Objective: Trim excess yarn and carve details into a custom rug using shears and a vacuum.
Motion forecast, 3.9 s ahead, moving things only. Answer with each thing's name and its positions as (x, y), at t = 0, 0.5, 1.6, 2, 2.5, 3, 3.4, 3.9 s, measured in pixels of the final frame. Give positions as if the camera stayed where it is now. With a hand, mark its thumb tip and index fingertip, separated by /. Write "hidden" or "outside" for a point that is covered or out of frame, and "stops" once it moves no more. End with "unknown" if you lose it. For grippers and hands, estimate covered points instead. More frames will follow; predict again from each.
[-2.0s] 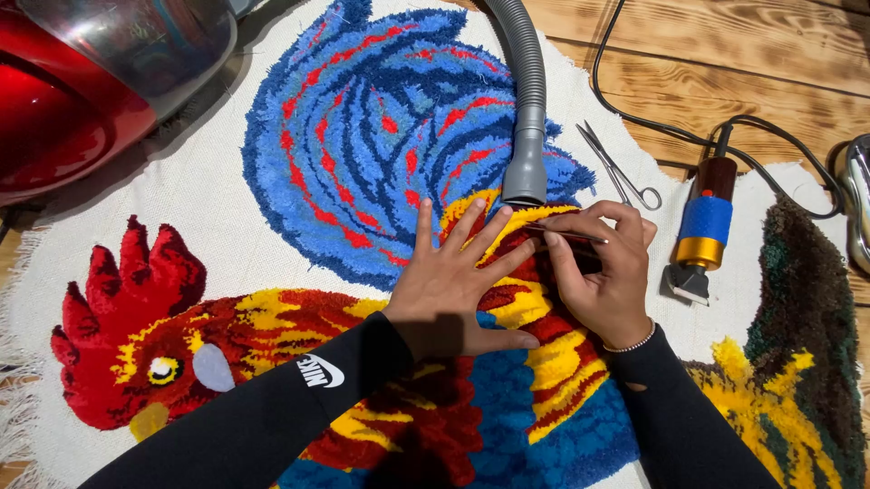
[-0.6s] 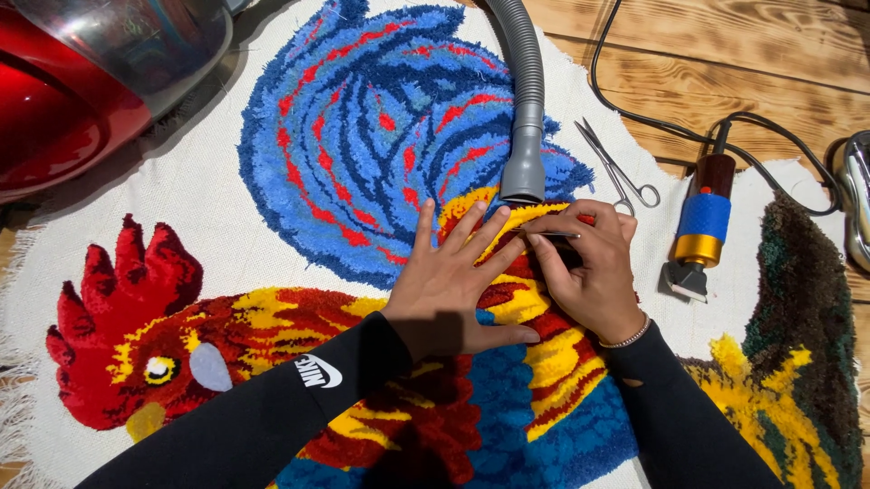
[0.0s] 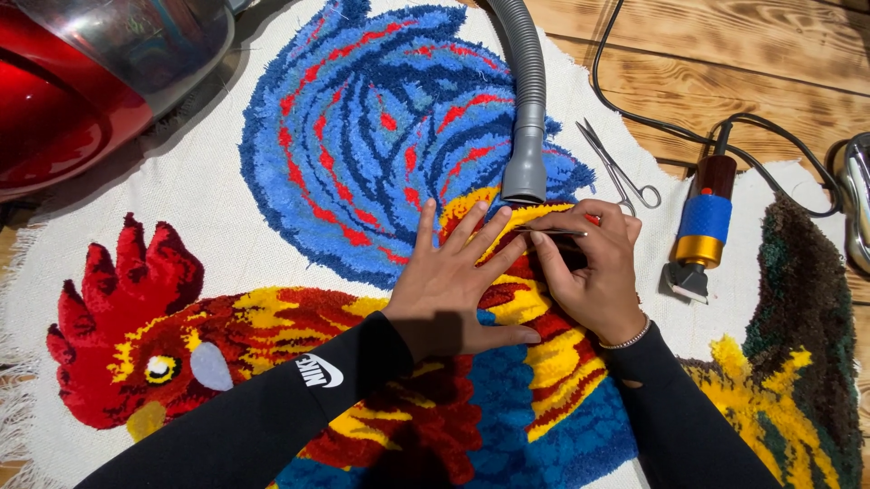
metal tweezers: (555, 232) (558, 230) (591, 222) (603, 212) (611, 209) (594, 215) (552, 235) (534, 242)
left hand: (534, 343)/(524, 231) (535, 344)/(526, 229) (536, 343)/(532, 235) (528, 320)/(498, 218) (519, 304)/(504, 206) (497, 223)/(469, 152) (494, 228)/(469, 157) (491, 228)/(468, 159)
right hand: (535, 239)/(536, 226) (537, 236)/(538, 226) (565, 222)/(569, 211) (580, 213)/(588, 205) (589, 210)/(598, 200) (566, 219)/(574, 208) (535, 243)/(536, 228) (519, 251)/(518, 236)

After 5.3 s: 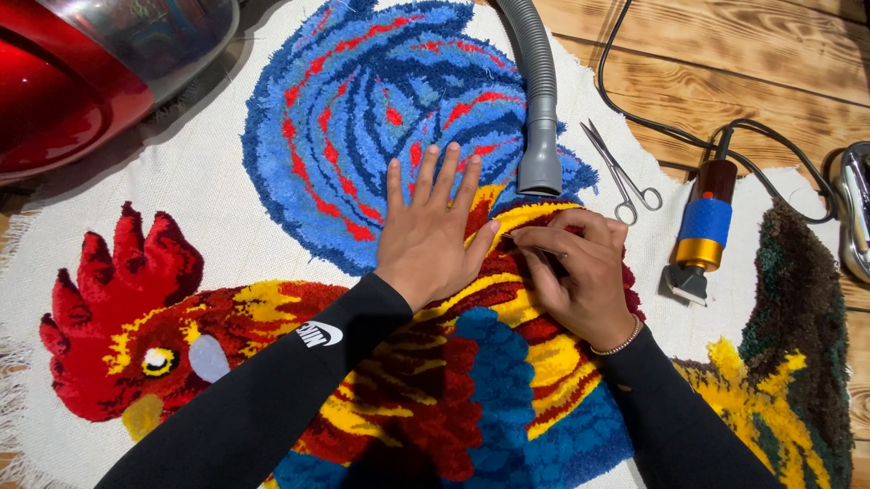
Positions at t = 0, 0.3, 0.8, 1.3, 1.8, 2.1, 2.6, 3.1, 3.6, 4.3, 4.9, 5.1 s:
metal tweezers: (536, 242) (554, 232) (588, 217) (557, 235) (543, 242) (565, 235) (540, 243) (541, 243) (547, 243) (543, 243) (547, 242) (539, 242)
left hand: (493, 224)/(472, 158) (496, 220)/(471, 156) (532, 323)/(519, 231) (537, 338)/(515, 233) (536, 343)/(515, 243) stops
right hand: (524, 254)/(519, 238) (545, 235)/(548, 228) (562, 219)/(569, 210) (537, 239)/(537, 227) (527, 250)/(528, 234) (539, 237)/(542, 227) (525, 251)/(524, 237) stops

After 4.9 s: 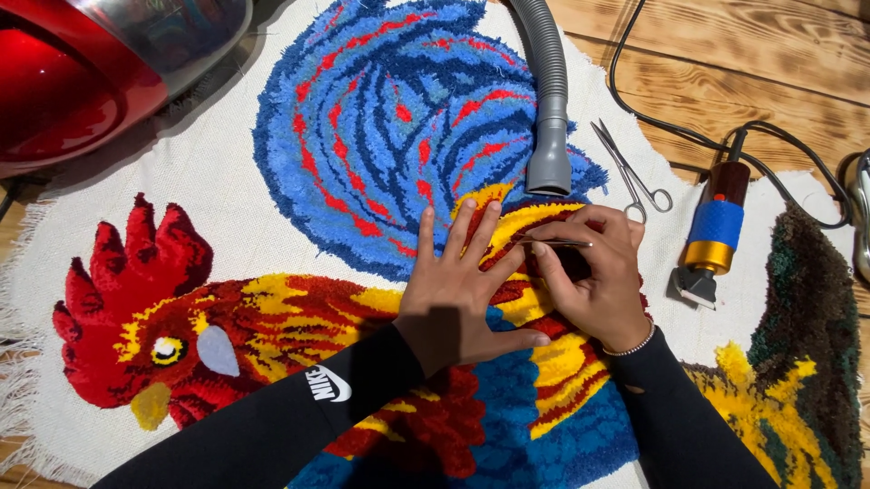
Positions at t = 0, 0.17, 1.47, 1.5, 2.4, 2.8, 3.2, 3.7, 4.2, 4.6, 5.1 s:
metal tweezers: (556, 243) (548, 243) (549, 240) (549, 240) (585, 223) (552, 238) (571, 229) (568, 225) (574, 225) (561, 229) (553, 236)
left hand: (545, 344)/(522, 240) (544, 346)/(521, 243) (543, 345)/(521, 241) (543, 346)/(521, 241) (545, 346)/(526, 236) (544, 345)/(523, 239) (543, 345)/(524, 232) (544, 347)/(523, 236) (537, 324)/(520, 234) (509, 242)/(508, 233) (508, 229)/(501, 228)
right hand: (536, 249)/(539, 232) (535, 250)/(535, 235) (537, 248)/(536, 235) (538, 248)/(536, 235) (565, 229)/(566, 221) (540, 246)/(539, 233) (548, 238)/(552, 227) (549, 234)/(551, 222) (554, 231)/(558, 222) (543, 239)/(548, 224) (535, 243)/(540, 230)

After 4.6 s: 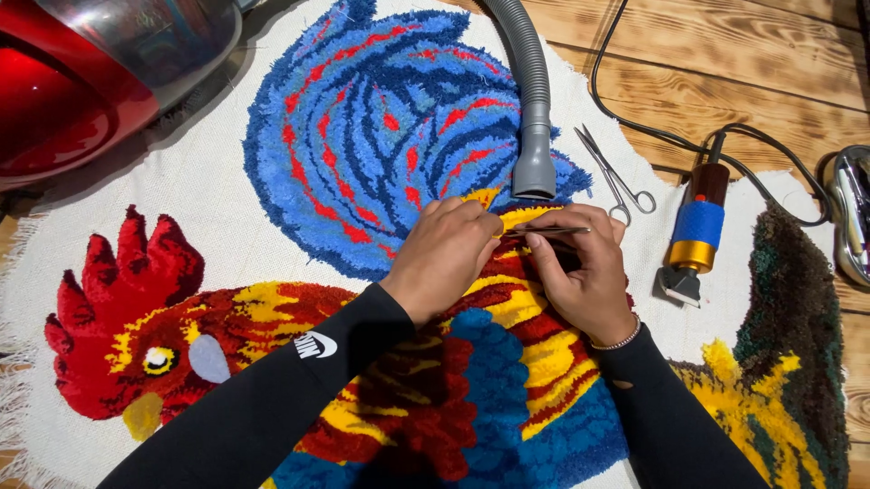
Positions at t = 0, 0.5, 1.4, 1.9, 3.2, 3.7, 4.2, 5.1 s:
metal tweezers: (548, 231) (540, 238) (557, 222) (552, 230) (547, 233) (565, 225) (541, 235) (541, 232)
left hand: (498, 245)/(496, 236) (496, 232)/(490, 232) (506, 250)/(495, 225) (500, 238)/(493, 233) (501, 245)/(491, 244) (495, 236)/(498, 214) (495, 232)/(492, 229) (501, 241)/(494, 238)

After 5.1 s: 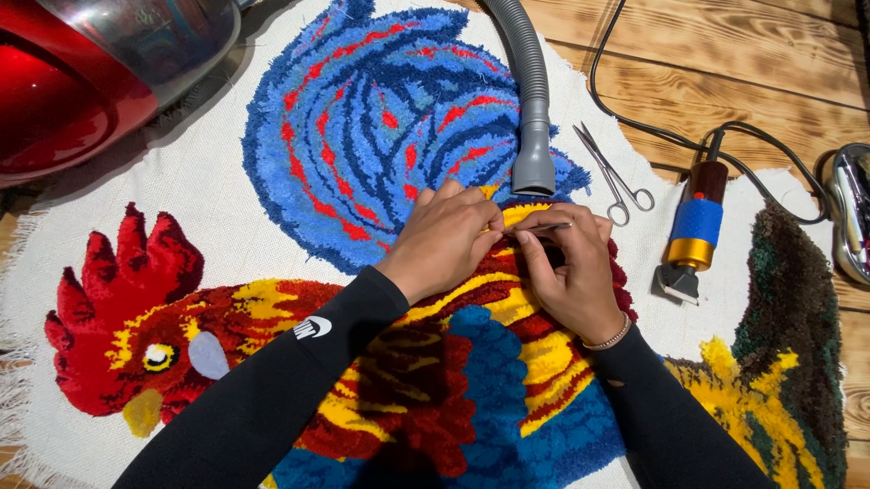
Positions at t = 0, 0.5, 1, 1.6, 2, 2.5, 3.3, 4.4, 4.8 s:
metal tweezers: (538, 228) (567, 218) (532, 237) (531, 234) (543, 227) (548, 225) (545, 228) (595, 201) (595, 221)
left hand: (498, 238)/(492, 235) (496, 238)/(492, 201) (509, 261)/(492, 210) (509, 262)/(494, 207) (510, 262)/(493, 207) (509, 263)/(504, 222) (511, 262)/(504, 221) (484, 233)/(483, 199) (510, 258)/(487, 182)
right hand: (519, 238)/(524, 229) (542, 225)/(549, 215) (517, 246)/(519, 234) (517, 244)/(520, 234) (526, 236)/(529, 226) (528, 233)/(530, 225) (524, 239)/(529, 227) (579, 203)/(580, 198) (586, 216)/(575, 235)

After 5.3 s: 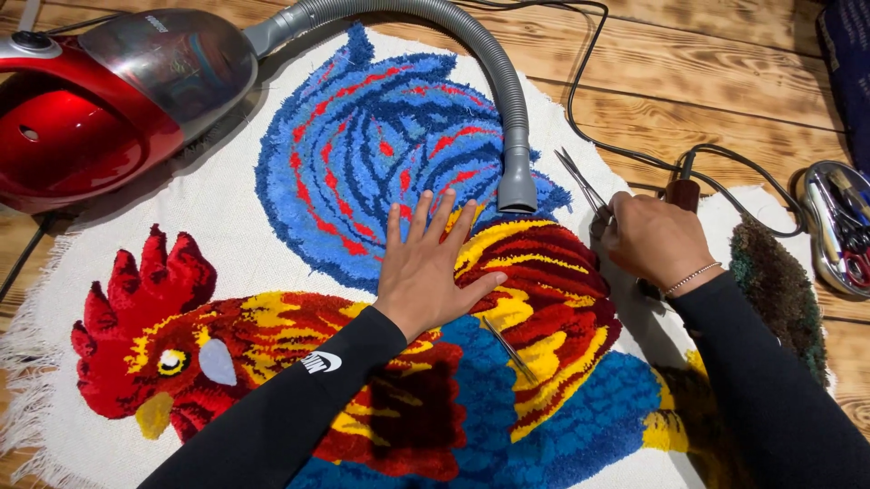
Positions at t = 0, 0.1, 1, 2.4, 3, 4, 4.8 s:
steel scissors: (591, 194) (589, 195) (586, 205) (552, 211) (539, 211) (538, 213) (530, 214)
gray vacuum hose with nozzle: (508, 95) (508, 95) (498, 97) (407, 94) (406, 98) (405, 102) (412, 110)
left hand: (501, 279)/(469, 200) (500, 277)/(468, 199) (508, 186)/(488, 182) (454, 188)/(444, 177) (453, 188)/(444, 177) (454, 187)/(444, 175) (463, 201)/(448, 187)
right hand: (613, 227)/(626, 221) (607, 229)/(623, 218) (601, 243)/(612, 214) (594, 213)/(578, 200) (568, 211)/(555, 198) (569, 216)/(563, 201) (559, 217)/(552, 203)

